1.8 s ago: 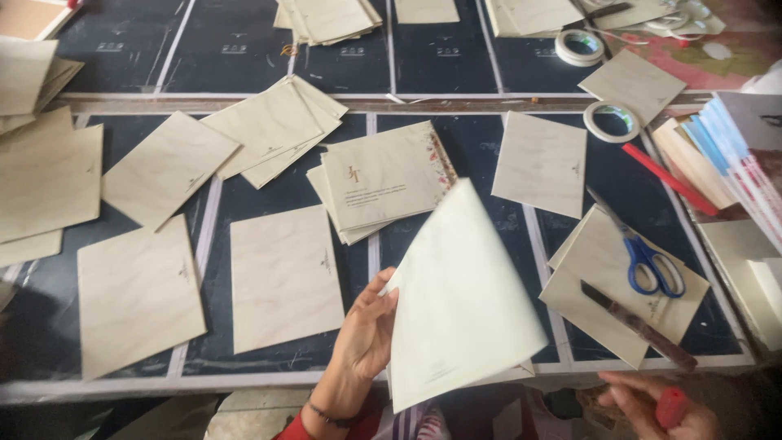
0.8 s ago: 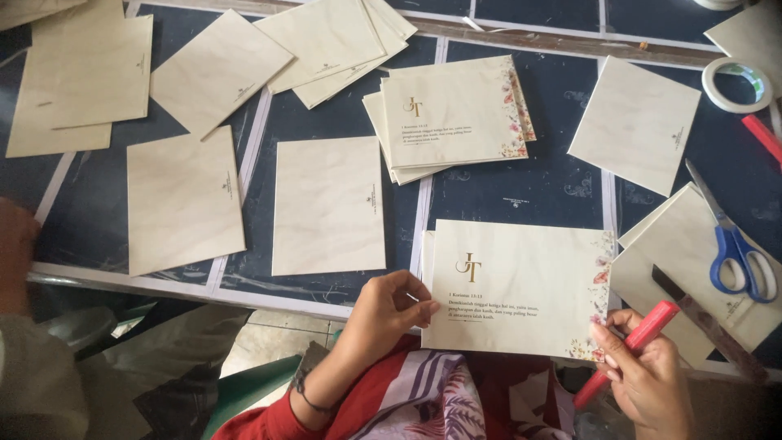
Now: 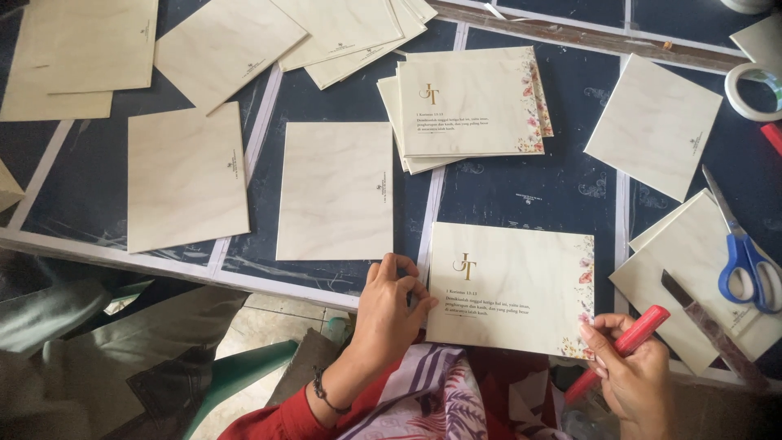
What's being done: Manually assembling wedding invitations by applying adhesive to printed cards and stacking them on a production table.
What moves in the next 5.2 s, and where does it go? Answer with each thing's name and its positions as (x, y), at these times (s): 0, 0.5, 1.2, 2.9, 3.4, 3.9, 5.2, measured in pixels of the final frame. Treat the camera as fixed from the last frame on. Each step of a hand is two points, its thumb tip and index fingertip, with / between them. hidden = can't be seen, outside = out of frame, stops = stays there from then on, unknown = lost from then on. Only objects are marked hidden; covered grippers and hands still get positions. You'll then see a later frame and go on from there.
red pen-like tool: (617, 353) (610, 349) (610, 350) (654, 410) outside (778, 215) (641, 349)
folded floral invitation card: (511, 290) (496, 289) (493, 288) hidden (342, 160) (286, 134) (286, 138)
cream cover board with brown back: hidden hidden hidden (557, 296) outside outside (770, 112)
cream cover board with brown back: (654, 126) (654, 126) (654, 126) (654, 126) (654, 126) (654, 126) (539, 243)
right hand: (585, 330)/(591, 327) (569, 331)/(580, 327) (572, 328)/(584, 329) (646, 376)/(630, 373) outside (756, 177)/(769, 186) (596, 307)/(597, 305)

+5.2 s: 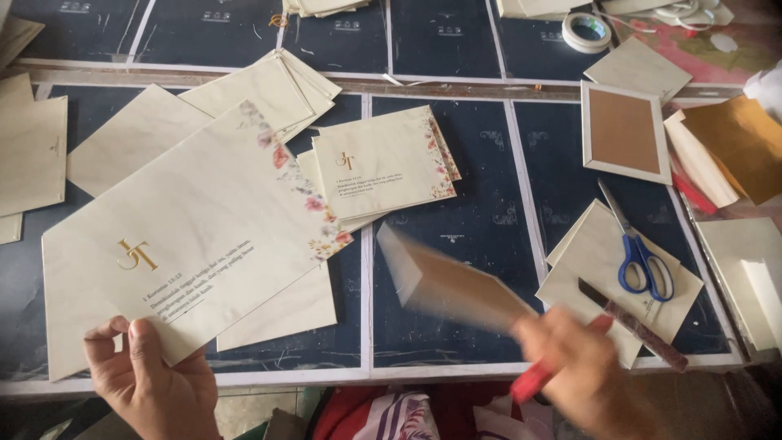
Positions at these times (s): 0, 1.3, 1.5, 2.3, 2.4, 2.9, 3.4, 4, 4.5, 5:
red pen-like tool: (560, 359) (545, 363) (546, 364) (539, 359) (538, 350) (522, 357) (519, 337) (354, 294) (429, 314) (552, 311)
folded floral invitation card: (208, 232) (447, 320) (449, 322) (427, 327) (424, 326) (424, 328) (430, 331) (434, 324) (436, 327) (450, 168)
left hand: (134, 322)/(123, 332) (369, 347)/(360, 352) (369, 346)/(360, 349) (364, 348)/(355, 352) (364, 349)/(355, 353) (365, 350)/(353, 355) (368, 354)/(365, 326) (373, 384)/(369, 333) (378, 382)/(378, 341) (377, 235)/(371, 194)
right hand: (518, 329)/(518, 327) (513, 350)/(516, 332) (513, 350)/(517, 332) (500, 355)/(508, 338) (499, 355)/(506, 338) (496, 357)/(507, 339) (509, 350)/(510, 329) (365, 308)/(357, 277) (446, 330)/(431, 291) (546, 315)/(552, 302)

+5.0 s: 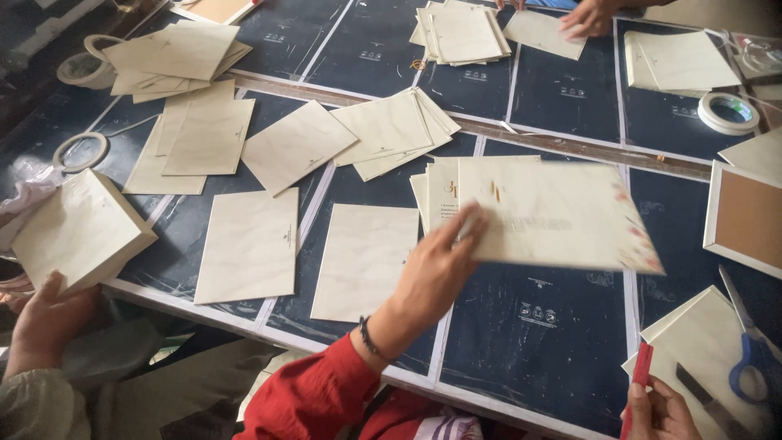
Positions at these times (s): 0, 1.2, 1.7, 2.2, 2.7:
red pen-like tool: (637, 389) (639, 378) (698, 367) outside (713, 411)
folded floral invitation card: (556, 214) (509, 199) stops
cream cover board with brown back: (364, 259) (538, 319) (517, 340) (494, 363) (494, 363)
folded floral invitation card: (381, 127) (381, 127) (385, 119) (382, 113) (460, 192)
left hand: (477, 255)/(484, 217) (442, 300)/(447, 287) (398, 151)/(392, 143) (381, 128)/(384, 129) (457, 181)/(450, 180)
right hand: (630, 390)/(639, 379) (601, 377)/(610, 386) unknown

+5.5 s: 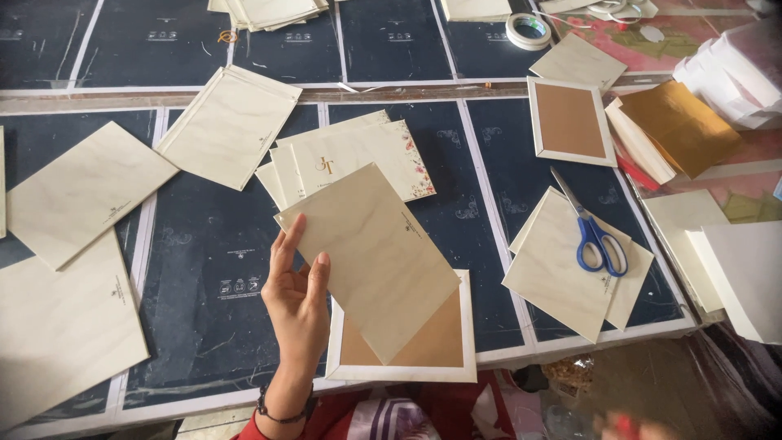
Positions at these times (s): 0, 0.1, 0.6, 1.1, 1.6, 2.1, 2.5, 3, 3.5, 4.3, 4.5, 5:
red pen-like tool: hidden (634, 358) (519, 380) (513, 369) (517, 357) (519, 352) (510, 353) (485, 358) (532, 320) (355, 293) (476, 295) (518, 312)
folded floral invitation card: (370, 259) (373, 262) (404, 298) (421, 311) (416, 316) (414, 315) (403, 321) (401, 323) (411, 323) (420, 312) (416, 317) (421, 311)
knife with patterned handle: hidden (610, 335) (570, 286) stops
left hand: (324, 257)/(303, 223) (325, 258)/(307, 223) (344, 285)/(326, 231) (338, 341)/(332, 345) (339, 342)/(332, 344) (336, 342)/(329, 343) (332, 348)/(325, 351) (332, 353)/(324, 358) (373, 386)/(353, 333) (375, 391)/(361, 337) (380, 387)/(363, 335) (378, 378)/(364, 339)

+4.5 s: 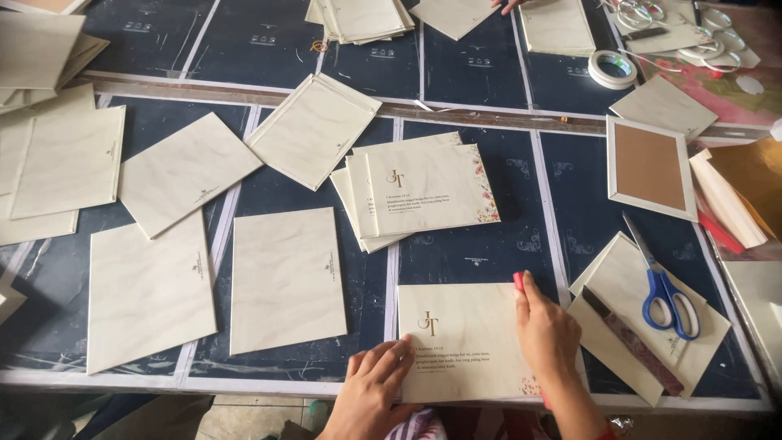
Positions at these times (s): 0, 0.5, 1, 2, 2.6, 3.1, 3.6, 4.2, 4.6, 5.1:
red pen-like tool: (530, 330) (575, 356) (663, 305) (366, 302) (357, 302) (533, 408) (556, 406) (607, 389) (654, 354) (544, 396)
cream cover board with brown back: hidden hidden (542, 236) (552, 160) stops
folded floral invitation card: (315, 131) (315, 131) (315, 131) (275, 124) (256, 153) (314, 142) (546, 326) (519, 380) (522, 368) (535, 379)
cream cover board with brown back: (287, 280) (287, 280) (287, 280) (287, 280) (282, 288) (464, 366) (481, 340) stops
knife with patterned handle: (632, 341) (632, 341) (632, 341) (632, 341) (632, 341) (632, 341) (632, 341) (632, 341) (612, 315) (532, 366)
cream marbled cover board: (189, 174) (189, 174) (189, 174) (157, 182) (178, 211) stops
left hand: (422, 405)/(412, 350) (429, 397)/(420, 356) (346, 229)/(331, 206) (213, 157)/(218, 158) (196, 232)/(209, 226) (216, 235)/(228, 237) outside/(483, 426) (497, 320)/(473, 330) (493, 314)/(495, 319) (502, 337)/(509, 342)
right hand: (512, 298)/(513, 269) (560, 348)/(562, 334) (635, 267)/(642, 266) (347, 324)/(364, 304) (311, 289)/(329, 268) (493, 410)/(485, 401) (650, 387)/(576, 346) (569, 359)/(571, 363) (607, 335)/(615, 320) (517, 383)/(524, 331)

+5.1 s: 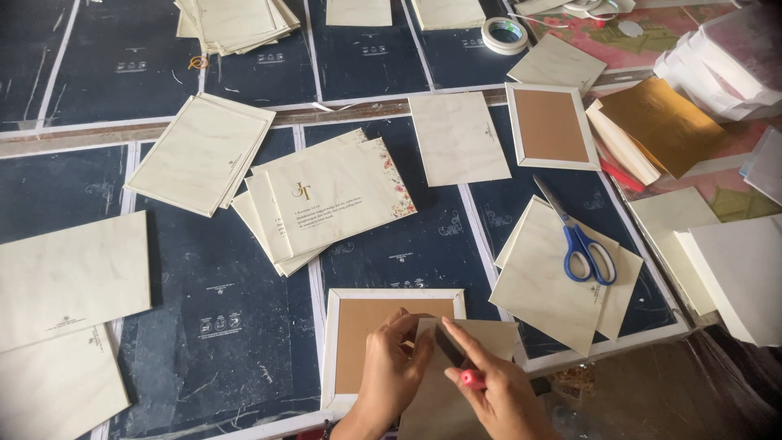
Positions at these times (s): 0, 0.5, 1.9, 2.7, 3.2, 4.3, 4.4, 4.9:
red pen-like tool: (477, 380) (466, 394) hidden (541, 374) (511, 394) (505, 386) (504, 383) (503, 374)
folded floral invitation card: (464, 367) (463, 381) (358, 270) (446, 310) (412, 345) (399, 346) stops
knife with patterned handle: (458, 354) (449, 368) hidden (574, 286) stops
left hand: (427, 332)/(436, 335) (428, 348)/(431, 363) (303, 317)/(287, 258) (345, 338)/(317, 290) (334, 369)/(326, 369) (328, 372)/(320, 371) stops
right hand: (451, 373)/(450, 320) (449, 379)/(441, 333) unknown

